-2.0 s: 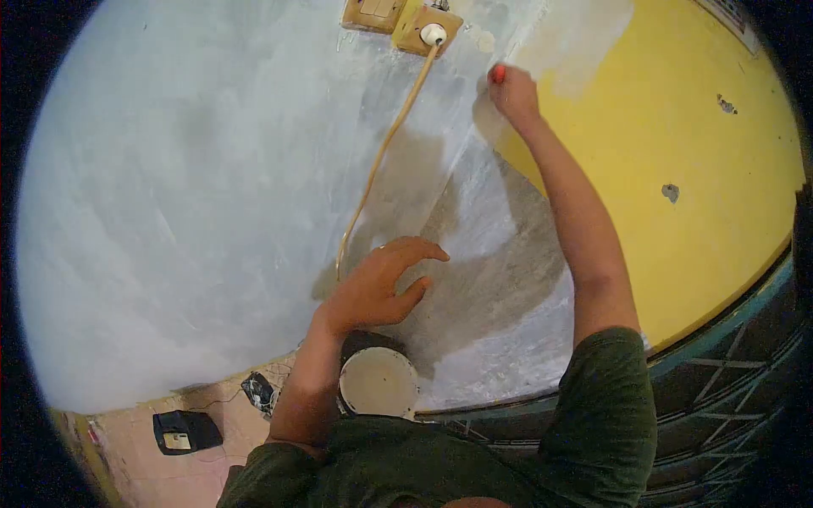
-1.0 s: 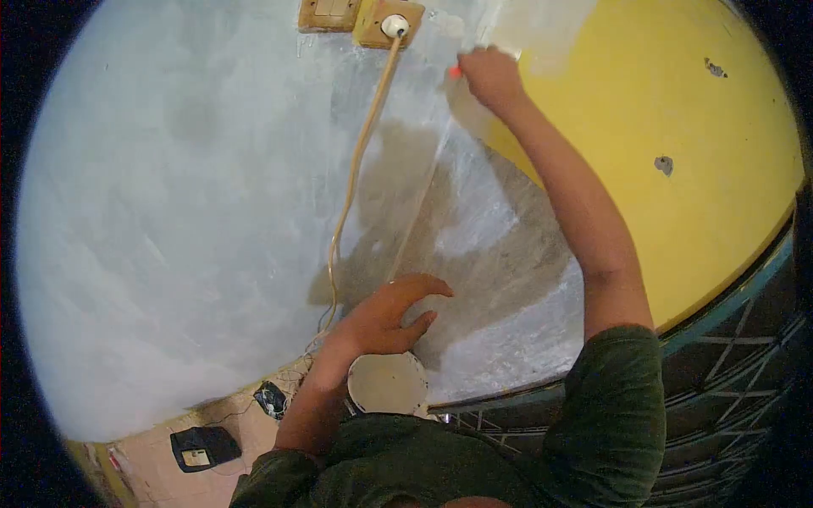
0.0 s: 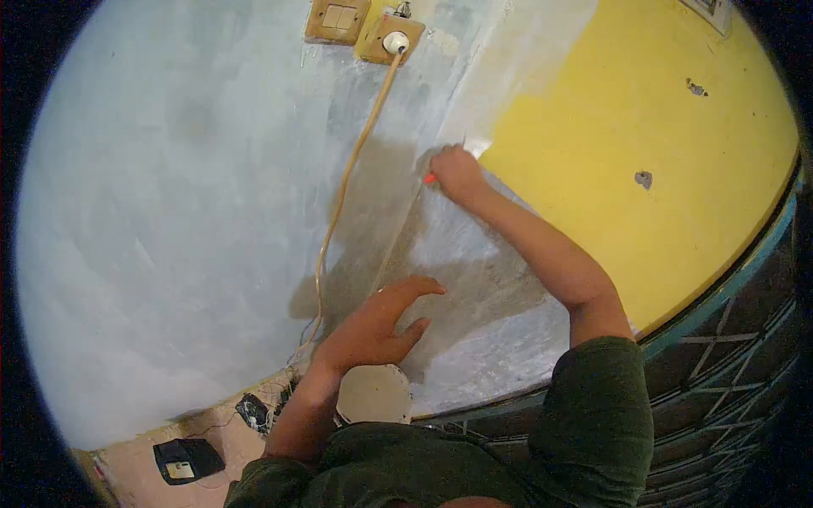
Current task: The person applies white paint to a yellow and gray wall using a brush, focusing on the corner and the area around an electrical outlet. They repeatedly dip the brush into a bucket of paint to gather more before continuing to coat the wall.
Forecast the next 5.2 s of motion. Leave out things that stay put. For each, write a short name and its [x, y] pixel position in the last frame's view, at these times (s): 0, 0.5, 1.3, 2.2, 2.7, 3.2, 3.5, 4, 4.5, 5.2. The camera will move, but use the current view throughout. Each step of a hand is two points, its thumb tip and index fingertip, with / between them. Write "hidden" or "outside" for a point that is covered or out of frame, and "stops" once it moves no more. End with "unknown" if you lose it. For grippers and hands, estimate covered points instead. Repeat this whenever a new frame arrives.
paintbrush with red-tipped handle: [457, 160] [505, 20] [503, 32] [364, 384] [369, 387] [366, 397] [365, 395] [364, 395] [357, 406] [382, 373]
left hand: [425, 323]/[439, 291] [415, 326]/[429, 295] [422, 335]/[438, 304] [318, 403]/[318, 389] [342, 409]/[341, 397] [349, 420]/[348, 410] [348, 425]/[346, 415] [341, 427]/[338, 417] [355, 407]/[354, 397] [373, 402]/[374, 395]
right hand: [441, 165]/[444, 162] [506, 30]/[503, 25] [507, 36]/[508, 35] [359, 386]/[362, 383] [366, 386]/[368, 385] [366, 391]/[365, 396] [365, 390]/[361, 394] [363, 395]/[360, 395] [359, 410]/[363, 410] [401, 389]/[391, 383]

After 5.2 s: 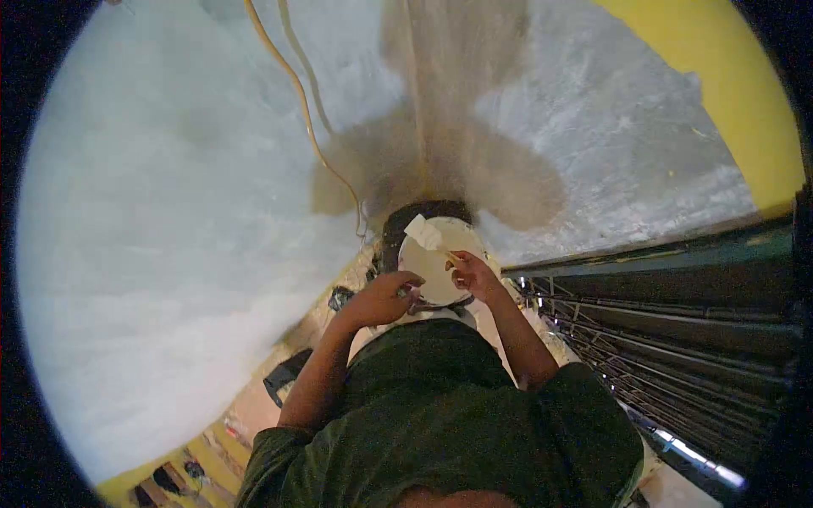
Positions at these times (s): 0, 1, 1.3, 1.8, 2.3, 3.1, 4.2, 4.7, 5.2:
paintbrush with red-tipped handle: [436, 244] [425, 220] [400, 205] [416, 197] [462, 174] [662, 64] hidden hidden hidden
left hand: [417, 293]/[420, 282] [411, 279]/[413, 257] [389, 270]/[391, 245] [422, 271]/[423, 248] [457, 236]/[448, 220] unknown
right hand: [460, 260]/[450, 253] [420, 307]/[423, 259] [403, 312]/[409, 243] [449, 277]/[415, 235] [501, 233]/[445, 197] [687, 147]/[652, 81] unknown

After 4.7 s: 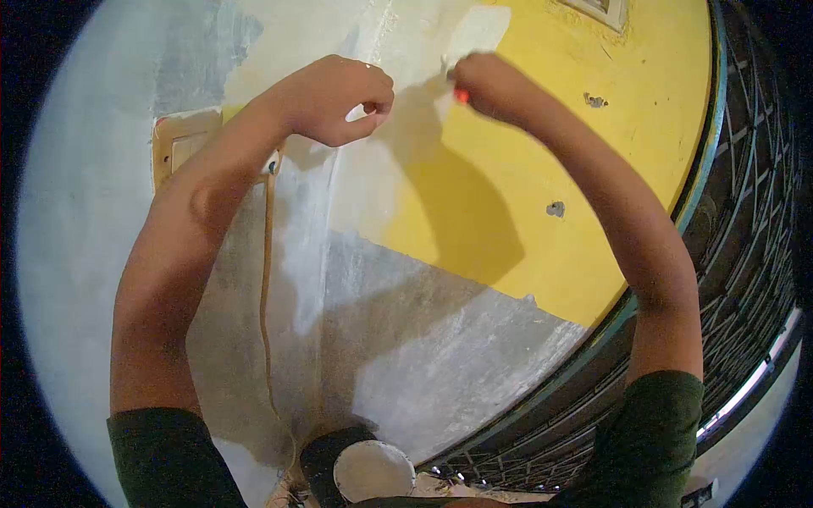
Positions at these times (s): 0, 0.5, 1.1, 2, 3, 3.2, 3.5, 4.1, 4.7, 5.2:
paintbrush with red-tipped handle: [453, 76] outside [469, 91] [469, 30] outside [420, 25] [382, 144] [390, 89] [390, 163] [392, 227]
left hand: [373, 119]/[372, 113] [380, 115]/[375, 110] [378, 117]/[373, 111] [381, 99]/[372, 99] [373, 96]/[351, 113] [371, 90]/[348, 107] [371, 72]/[345, 96] [380, 81]/[345, 104] [385, 86]/[351, 109] [381, 93]/[355, 115]
right hand: [463, 89]/[460, 86] outside [463, 91]/[464, 88] [470, 24]/[465, 22] outside [430, 30]/[421, 25] [398, 147]/[390, 145] [400, 100]/[392, 91] [446, 16]/[434, 8] [407, 230]/[395, 225]

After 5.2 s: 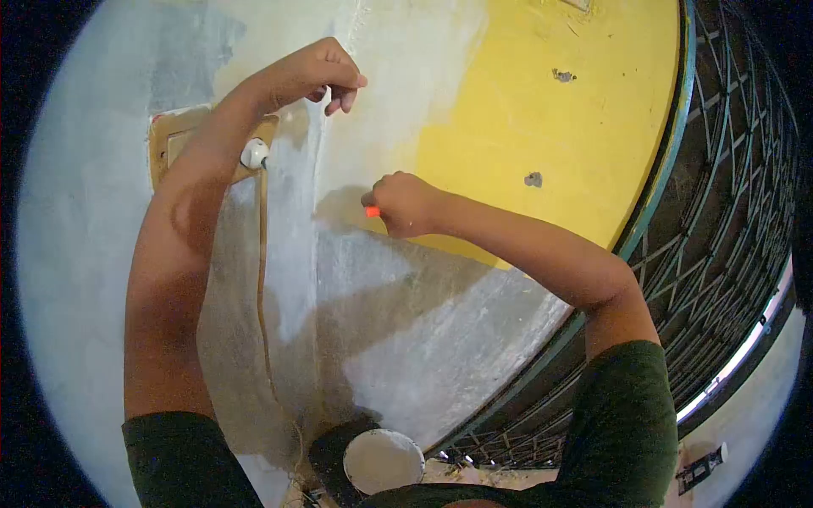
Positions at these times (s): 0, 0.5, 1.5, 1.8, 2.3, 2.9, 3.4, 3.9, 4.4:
paintbrush with red-tipped handle: [379, 208] [405, 122] outside [460, 40] outside outside [374, 20] [332, 193] [342, 69]
left hand: [363, 80]/[340, 102] [368, 94]/[346, 115] [372, 89]/[352, 114] [372, 91]/[353, 116] [372, 94]/[352, 116] [367, 90]/[350, 115] [341, 16]/[320, 60] [347, 25]/[321, 68] [395, 105]/[367, 148]
right hand: [393, 210]/[381, 206] outside outside [473, 44]/[459, 43] outside outside [385, 25]/[370, 20] [338, 213]/[326, 205] [338, 84]/[337, 79]

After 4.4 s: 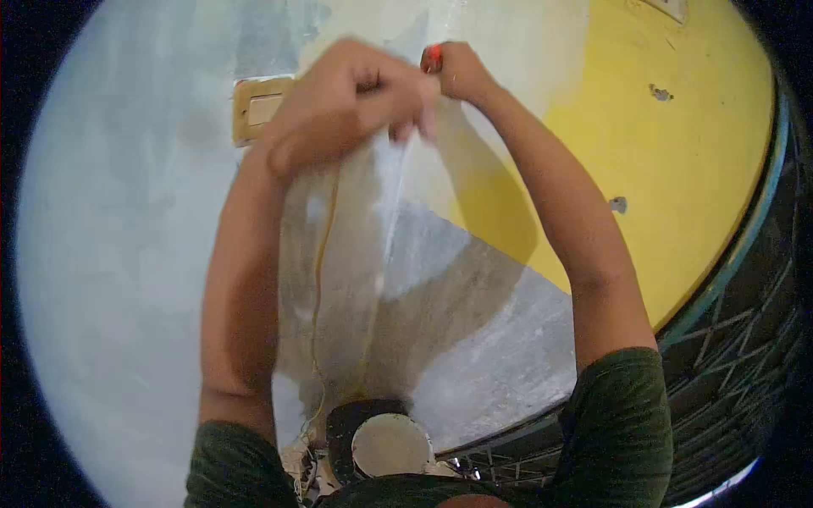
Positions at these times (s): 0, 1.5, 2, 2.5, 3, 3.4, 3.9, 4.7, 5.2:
paintbrush with red-tipped handle: [433, 60] [443, 358] [446, 344] [451, 206] [431, 201] [424, 206] [454, 137] [426, 206] [423, 201]
left hand: [435, 93]/[410, 133] [448, 376]/[444, 374] [437, 373]/[443, 369] [446, 225]/[457, 231] [426, 207]/[429, 216] [420, 204]/[422, 217] [445, 145]/[451, 152] [423, 206]/[427, 217] [413, 212]/[415, 218]
right hand: [428, 73]/[428, 68] [440, 376]/[449, 355] [441, 385]/[452, 350] [481, 348]/[485, 325] [469, 364]/[476, 342] [460, 341]/[460, 321] [523, 209]/[522, 200] [520, 207]/[529, 199] [523, 204]/[530, 194]

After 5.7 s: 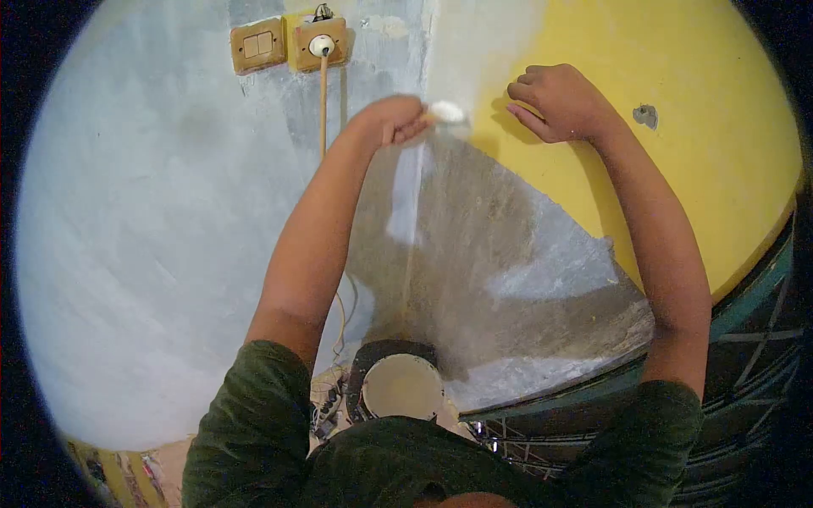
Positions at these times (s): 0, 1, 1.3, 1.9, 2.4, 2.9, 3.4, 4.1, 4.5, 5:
paintbrush with red-tipped handle: [431, 117] [448, 113] [447, 39] [435, 159] [467, 30] [446, 193] [470, 43] [449, 162] [478, 29] [454, 156]
left hand: [423, 114]/[427, 124] [446, 107]/[445, 119] [441, 35]/[447, 47] [435, 159]/[430, 172] [463, 26]/[467, 44] [439, 201]/[434, 208] [469, 35]/[472, 51] [440, 178]/[431, 181] [477, 23]/[482, 39] [451, 149]/[442, 168]
right hand: [516, 108]/[528, 101] [525, 83]/[537, 85] [523, 84]/[538, 87] [537, 70]/[558, 70] [557, 47]/[586, 60] [529, 81]/[553, 86] [523, 81]/[549, 84] [526, 79]/[548, 90] [551, 39]/[569, 72] [530, 76]/[551, 95]

